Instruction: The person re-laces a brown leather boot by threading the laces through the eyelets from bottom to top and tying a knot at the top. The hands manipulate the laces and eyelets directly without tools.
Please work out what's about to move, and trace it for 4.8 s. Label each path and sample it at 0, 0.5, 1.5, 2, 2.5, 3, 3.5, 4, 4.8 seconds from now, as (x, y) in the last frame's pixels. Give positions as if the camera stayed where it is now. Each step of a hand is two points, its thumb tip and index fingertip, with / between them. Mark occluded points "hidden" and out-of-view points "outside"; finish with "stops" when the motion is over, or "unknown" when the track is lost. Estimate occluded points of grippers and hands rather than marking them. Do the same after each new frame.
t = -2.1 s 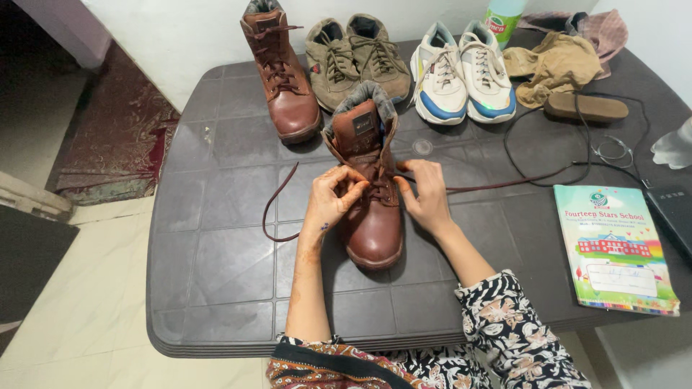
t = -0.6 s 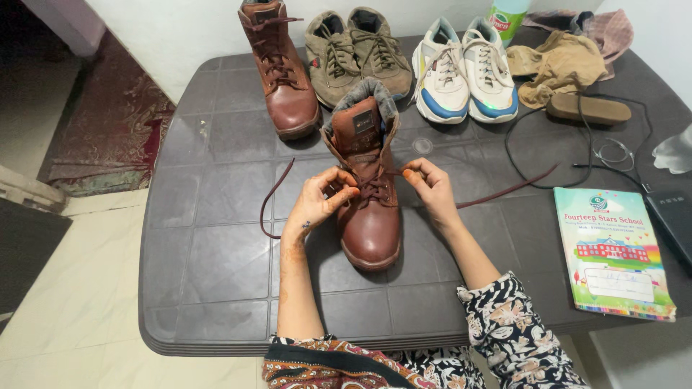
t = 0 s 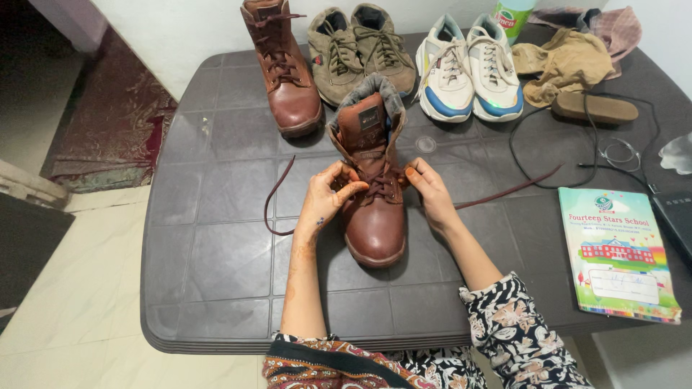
left hand: (364, 184)/(354, 182) (360, 185)/(355, 182) (351, 175)/(348, 174) (348, 181)/(344, 180) (320, 199)/(319, 208) (198, 207)/(212, 208) (130, 235)/(133, 225) (122, 254)/(116, 237) (107, 275)/(104, 246)
right hand: (408, 171)/(404, 177) (403, 175)/(397, 175) (406, 172)/(406, 178) (408, 173)/(413, 182) (435, 175)/(432, 186) (542, 161)/(530, 179) (653, 186)/(622, 201) outside outside/(684, 236)

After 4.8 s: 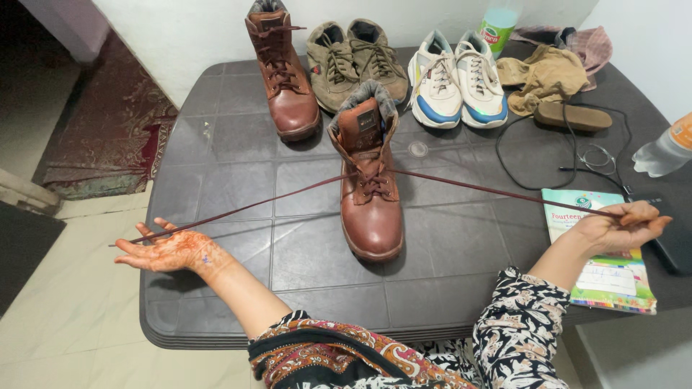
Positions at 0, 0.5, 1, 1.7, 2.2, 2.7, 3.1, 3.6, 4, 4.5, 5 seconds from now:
dark maroon bootlace: (372, 179) (372, 175) (373, 177) (354, 174) (352, 173) (352, 170) (351, 175) (371, 174) (372, 174) (377, 170) (378, 170)
left hand: (113, 263)/(109, 237) (231, 162)/(200, 152) (337, 158)/(329, 143) (335, 159)/(332, 153) (335, 159)/(333, 154) (340, 158)/(334, 153) (336, 155)/(334, 154) (276, 158)/(271, 162) (222, 175)/(219, 180) (342, 162)/(336, 149) (328, 158)/(323, 143)
right hand: (678, 213)/(652, 227) (625, 172)/(623, 163) (458, 150)/(462, 141) (361, 152)/(356, 139) (357, 152)/(353, 140) (360, 152)/(355, 139) (356, 153)/(352, 138) (401, 185)/(409, 162) (406, 187)/(404, 159) (416, 164)/(414, 158) (400, 173)/(402, 155)

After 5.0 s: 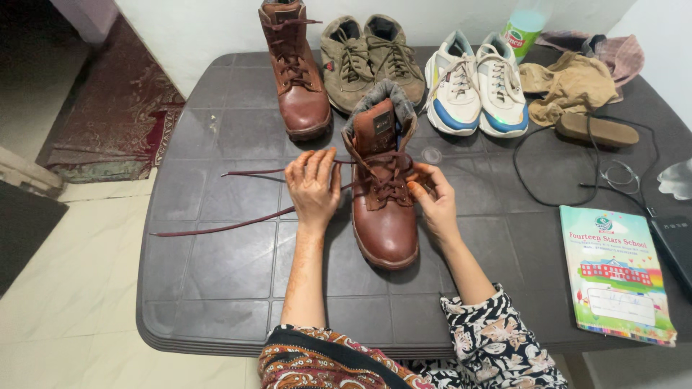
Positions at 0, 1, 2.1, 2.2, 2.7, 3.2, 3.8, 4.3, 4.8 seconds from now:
brown leather boot: (383, 182) (381, 181) (381, 179) (381, 180) (379, 182) (384, 183) (384, 183) (386, 184) (370, 195)
dark maroon bootlace: (387, 182) (385, 184) (383, 183) (383, 183) (379, 181) (381, 180) (386, 184) (387, 183) (370, 194)
left hand: (336, 166)/(332, 151) (350, 172)/(349, 159) (354, 172)/(351, 164) (350, 170)/(348, 164) (261, 171)/(256, 172) (244, 183)/(228, 176) (340, 210)/(338, 211) (251, 323)/(252, 323) outside
right hand: (410, 185)/(413, 166) (401, 191)/(403, 175) (393, 195)/(403, 176) (393, 196)/(403, 177) (401, 195)/(408, 180) (405, 194)/(410, 179) (401, 193)/(413, 173) (390, 204)/(415, 169) (374, 216)/(405, 185)

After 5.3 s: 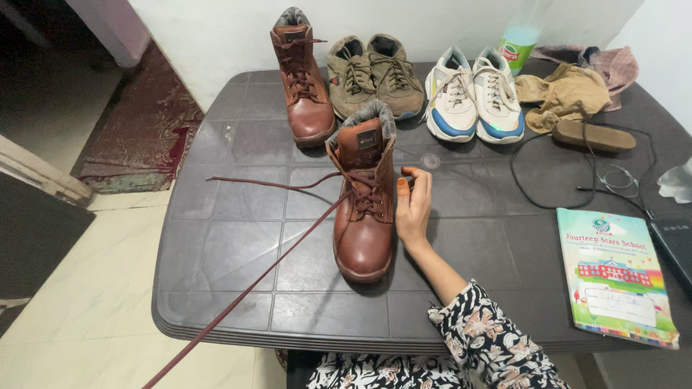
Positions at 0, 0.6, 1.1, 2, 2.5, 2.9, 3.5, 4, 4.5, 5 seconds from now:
left hand: (95, 385)/(75, 374) (339, 183)/(341, 174) (363, 167)/(365, 158) (373, 164)/(380, 153) (373, 169)/(377, 153) (373, 171)/(375, 151) (369, 174)/(371, 153) (337, 173)/(335, 159) (332, 178)/(330, 164) (331, 173)/(333, 181)
right hand: (401, 180)/(405, 172) (388, 192)/(391, 167) (391, 189)/(391, 164) (391, 184)/(394, 162) (389, 174)/(392, 167) (395, 169)/(396, 168) (495, 157)/(493, 157) (579, 175)/(566, 165) (556, 171)/(572, 172) (405, 170)/(403, 185)

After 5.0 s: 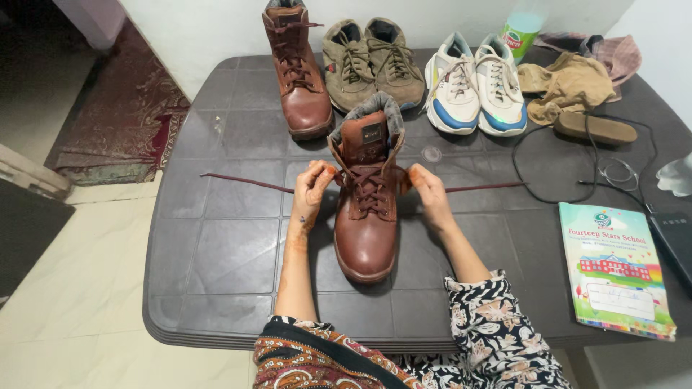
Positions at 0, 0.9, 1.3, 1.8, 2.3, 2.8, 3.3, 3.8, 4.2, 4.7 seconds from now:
dark maroon bootlace: (369, 190) (367, 188) (366, 190) (365, 191) (365, 190) (369, 185) (357, 189) (336, 189) (340, 186) (368, 191)
left hand: (334, 171)/(336, 179) (286, 186)/(288, 192) (148, 227)/(173, 229) (120, 246)/(127, 236) (124, 245)/(130, 228) (180, 179)/(129, 206) (325, 163)/(325, 150) (324, 165)/(319, 149) (326, 165)/(320, 155) (294, 158)/(292, 155)
right hand: (410, 168)/(408, 183) (462, 181)/(457, 190) (582, 190)/(567, 205) (632, 198)/(619, 200) (649, 200)/(624, 202) (590, 178)/(596, 173) (375, 182)/(373, 173) (339, 165)/(335, 155) (336, 164)/(333, 153) (384, 187)/(390, 173)

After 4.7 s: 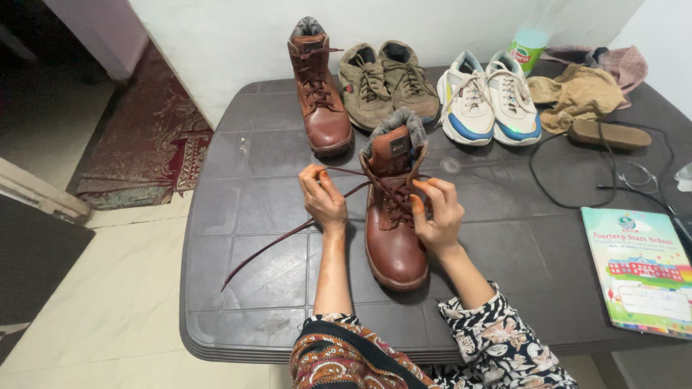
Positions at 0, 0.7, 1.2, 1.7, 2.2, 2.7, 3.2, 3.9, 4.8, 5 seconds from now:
left hand: (323, 172)/(321, 169) (318, 181)/(308, 163) (343, 174)/(344, 163) (338, 168)/(330, 156) (352, 176)/(351, 160) (346, 172)/(346, 158) (358, 175)/(346, 159) (356, 178)/(345, 162) (353, 175)/(351, 169) (353, 175)/(351, 169)
right hand: (412, 194)/(418, 181) (423, 197)/(424, 188) (424, 196)/(436, 176) (415, 195)/(424, 179) (416, 195)/(421, 180) (418, 195)/(421, 182) (417, 181)/(419, 173) stops

